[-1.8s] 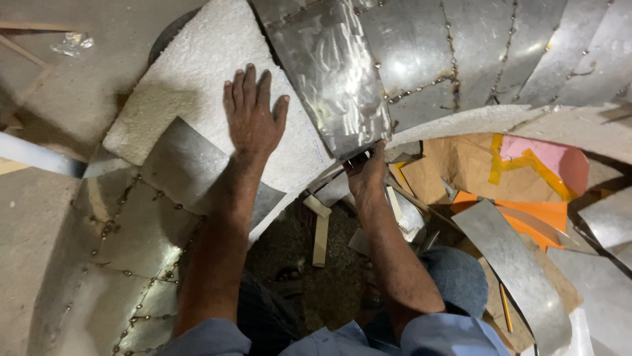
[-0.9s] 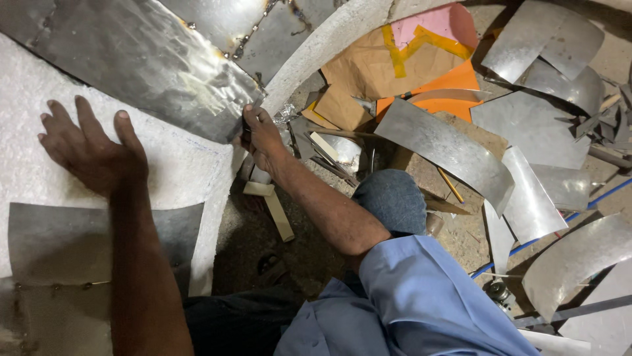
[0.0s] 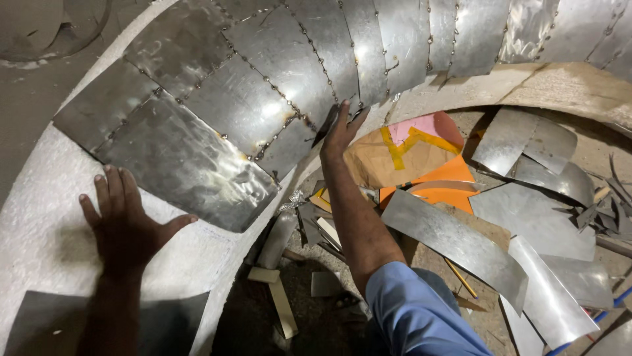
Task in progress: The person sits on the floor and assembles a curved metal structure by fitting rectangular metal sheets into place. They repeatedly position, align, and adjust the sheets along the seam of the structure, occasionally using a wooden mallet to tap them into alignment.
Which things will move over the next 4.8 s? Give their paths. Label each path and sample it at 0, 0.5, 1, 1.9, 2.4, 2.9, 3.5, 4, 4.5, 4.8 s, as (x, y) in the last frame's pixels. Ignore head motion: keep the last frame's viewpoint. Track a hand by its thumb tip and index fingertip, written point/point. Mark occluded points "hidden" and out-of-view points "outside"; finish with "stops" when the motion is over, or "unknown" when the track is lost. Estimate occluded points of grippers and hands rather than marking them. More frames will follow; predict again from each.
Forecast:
long curved steel strip: (456, 242) (456, 242) (456, 242) (456, 242) (456, 242) (456, 242) (432, 222) (439, 192) (165, 163) (110, 214)
left hand: (191, 218)/(122, 173) (192, 218)/(124, 176) (197, 220)/(137, 175) (130, 186)/(109, 172) (139, 182)/(126, 171) (216, 221)/(210, 205) (240, 351)/(234, 321) outside/(254, 324) (230, 212)/(223, 196) (139, 223)/(138, 218)
right hand: (346, 103)/(366, 105) (342, 108)/(365, 115) (348, 107)/(367, 109) (229, 175)/(227, 120) (239, 191)/(231, 138) (419, 285)/(418, 280) (474, 271)/(480, 223) (481, 248)/(486, 194) (246, 236)/(236, 170) (212, 240)/(226, 183)

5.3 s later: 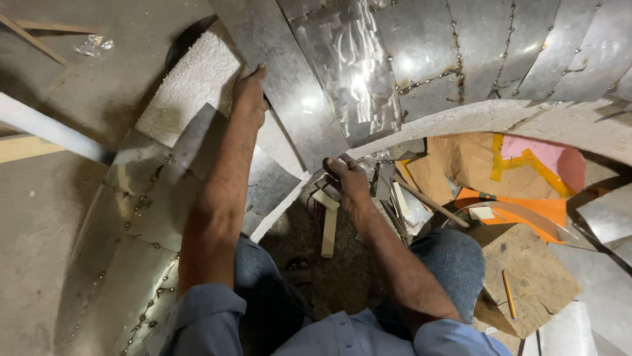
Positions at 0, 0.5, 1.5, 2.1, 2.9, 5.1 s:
long curved steel strip: (284, 79) (286, 90) (291, 97) (295, 108) (284, 87) (290, 93)
left hand: (263, 67)/(259, 62) (268, 77)/(230, 49) (258, 69)/(234, 48) (249, 60)/(234, 41) (265, 66)/(238, 38) unknown

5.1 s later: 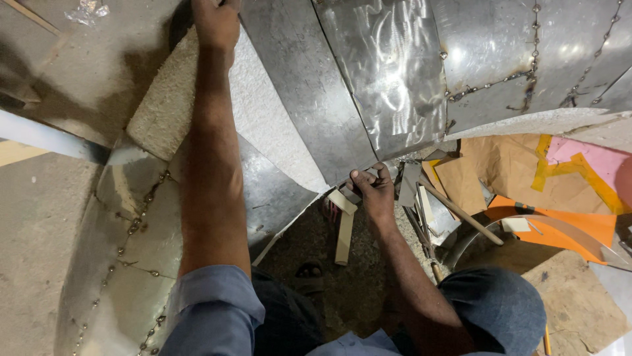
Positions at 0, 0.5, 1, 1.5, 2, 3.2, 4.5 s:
long curved steel strip: (308, 84) (301, 90) (298, 90) (293, 82) stops

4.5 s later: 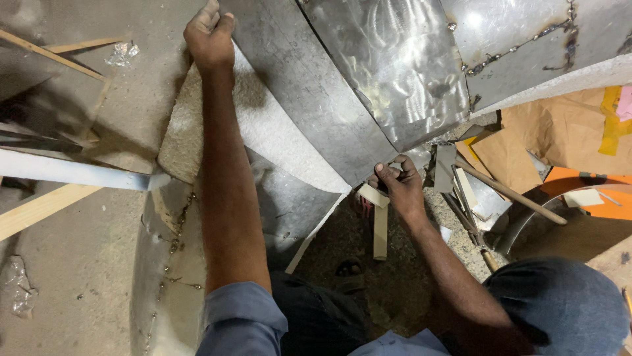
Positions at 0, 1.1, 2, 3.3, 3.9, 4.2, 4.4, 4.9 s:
left hand: (228, 8)/outside (225, 10)/(227, 20) (223, 5)/(224, 22) unknown

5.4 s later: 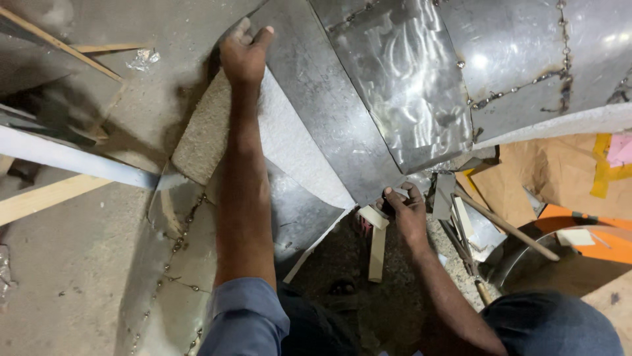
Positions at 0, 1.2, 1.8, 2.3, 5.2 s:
long curved steel strip: (326, 101) (334, 101) (331, 99) (327, 100) (351, 108)
left hand: (267, 29)/(244, 19) (282, 28)/(254, 20) (279, 30)/(252, 20) (276, 30)/(250, 20) unknown
right hand: (389, 190)/(395, 186) (394, 187)/(403, 182) (392, 188)/(401, 183) (390, 189)/(397, 184) (399, 186)/(408, 182)

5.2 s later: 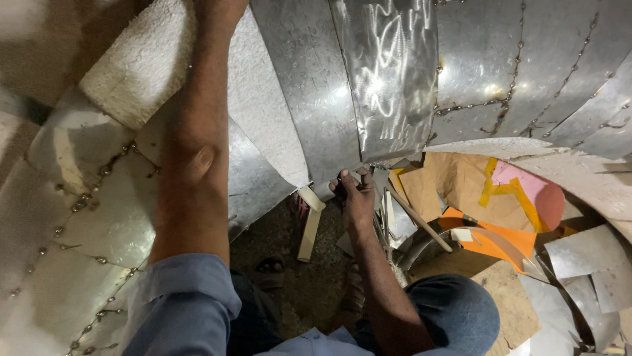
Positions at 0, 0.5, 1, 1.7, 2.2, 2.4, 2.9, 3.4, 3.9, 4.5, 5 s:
long curved steel strip: (314, 84) (312, 90) (302, 75) (293, 66) (303, 67) (299, 69) (301, 70) (296, 64) (293, 62) (303, 68) (306, 65)
right hand: (346, 173)/(354, 170) (345, 173)/(354, 171) (342, 173)/(350, 170) (336, 174)/(340, 171) (341, 175)/(349, 171) (342, 174)/(350, 171) (342, 172)/(349, 169) (338, 173)/(345, 169) (336, 173)/(342, 169) (345, 173)/(351, 168) (344, 173)/(350, 167)

